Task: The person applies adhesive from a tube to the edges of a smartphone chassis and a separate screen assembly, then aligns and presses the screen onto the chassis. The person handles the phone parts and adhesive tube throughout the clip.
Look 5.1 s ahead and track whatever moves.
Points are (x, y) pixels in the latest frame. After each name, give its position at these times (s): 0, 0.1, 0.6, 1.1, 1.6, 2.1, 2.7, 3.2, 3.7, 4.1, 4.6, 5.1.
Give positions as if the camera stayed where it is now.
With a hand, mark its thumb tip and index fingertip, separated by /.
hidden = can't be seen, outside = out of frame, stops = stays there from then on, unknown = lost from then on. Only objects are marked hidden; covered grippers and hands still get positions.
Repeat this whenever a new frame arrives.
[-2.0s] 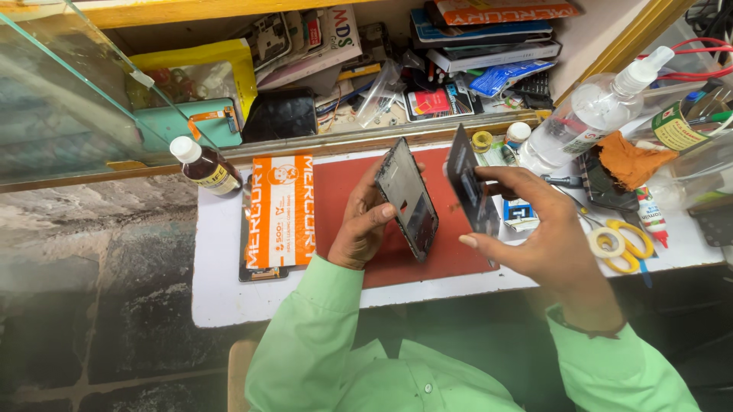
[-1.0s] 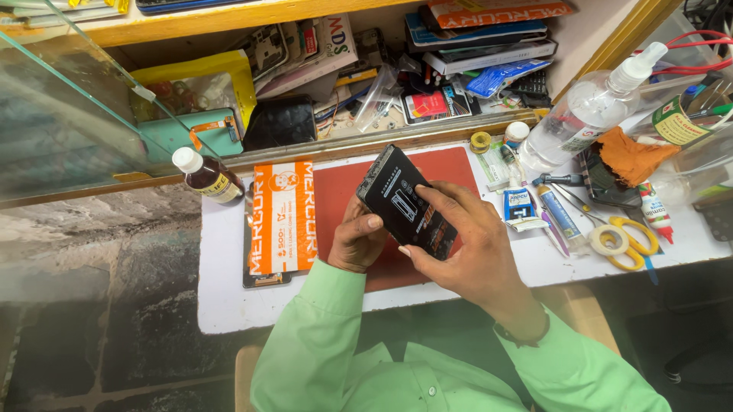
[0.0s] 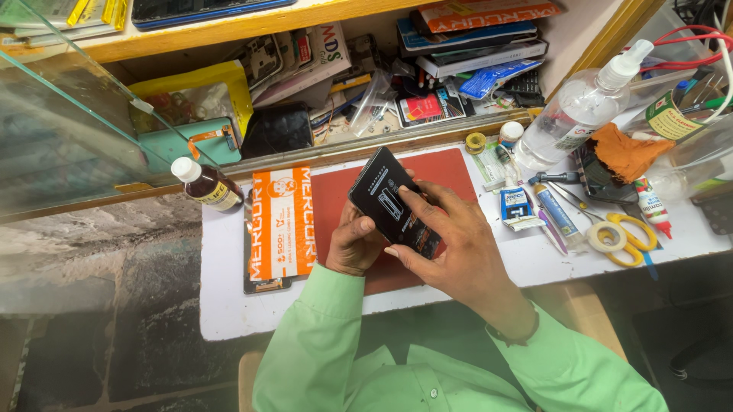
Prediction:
smartphone chassis with exposed internals: hidden hidden hidden hidden hidden hidden hidden (425, 210) (415, 225) (433, 215) (420, 235) (412, 235)
black phone screen with printed film: (396, 204) (395, 203) (394, 201) (386, 198) (358, 194) (363, 193) (407, 190) (424, 204) hidden hidden hidden hidden
left hand: (372, 223)/(396, 169) (372, 222)/(395, 169) (369, 216)/(399, 170) (363, 206)/(393, 169) (308, 191)/(335, 150) (314, 193)/(347, 143) (360, 191)/(371, 175) (378, 228)/(376, 214) (401, 263)/(412, 254) (375, 280)/(372, 256) (385, 271)/(352, 200) (384, 269)/(366, 206)
right hand: (393, 253)/(404, 188) (392, 253)/(403, 189) (388, 250)/(401, 186) (376, 247)/(395, 181) (452, 213)/(453, 185) (410, 239)/(414, 213) (451, 220)/(461, 190) (471, 200)/(478, 171) (445, 218)/(434, 200) (445, 203)/(428, 181) (416, 222)/(394, 207) (419, 230)/(401, 199)

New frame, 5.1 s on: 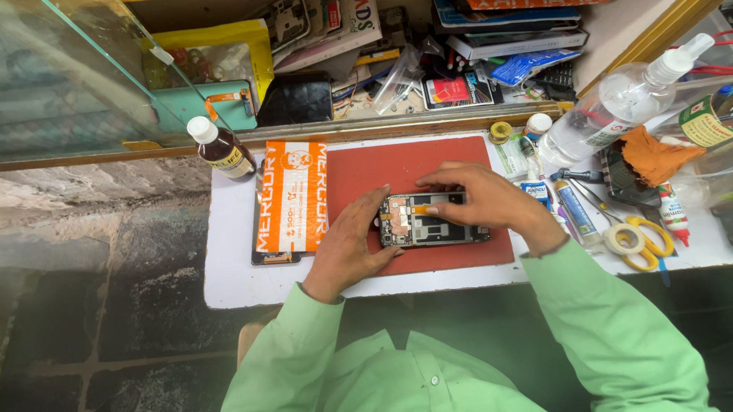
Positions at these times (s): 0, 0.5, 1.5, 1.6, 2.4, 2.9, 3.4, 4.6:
orange and white Mercury packet: (292, 197) (292, 197) (292, 197) (291, 199) (311, 178) (342, 196) (377, 210) outside
left hand: (398, 253)/(386, 186) (399, 257)/(389, 192) (294, 233)/(262, 214) (299, 233)/(244, 211) (282, 197)/(283, 192) (325, 202)/(349, 170) (354, 211)/(379, 187) (297, 246)/(231, 224)
right hand: (436, 216)/(420, 184) (457, 254)/(443, 182) (455, 253)/(446, 179) (452, 254)/(446, 179) (374, 261)/(369, 210) (395, 231)/(392, 192) (430, 245)/(428, 213) (532, 5)/outside

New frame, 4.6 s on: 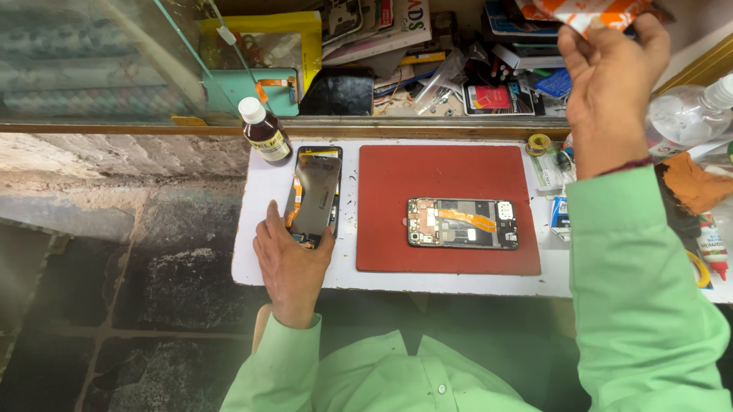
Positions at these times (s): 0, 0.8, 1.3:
orange and white Mercury packet: (590, 9) (559, 33) outside
left hand: (330, 232)/(271, 203) (336, 243)/(279, 217) (342, 226)/(280, 198)
right hand: (594, 20)/(636, 2) (532, 35)/(533, 23) (567, 138)/(564, 115)

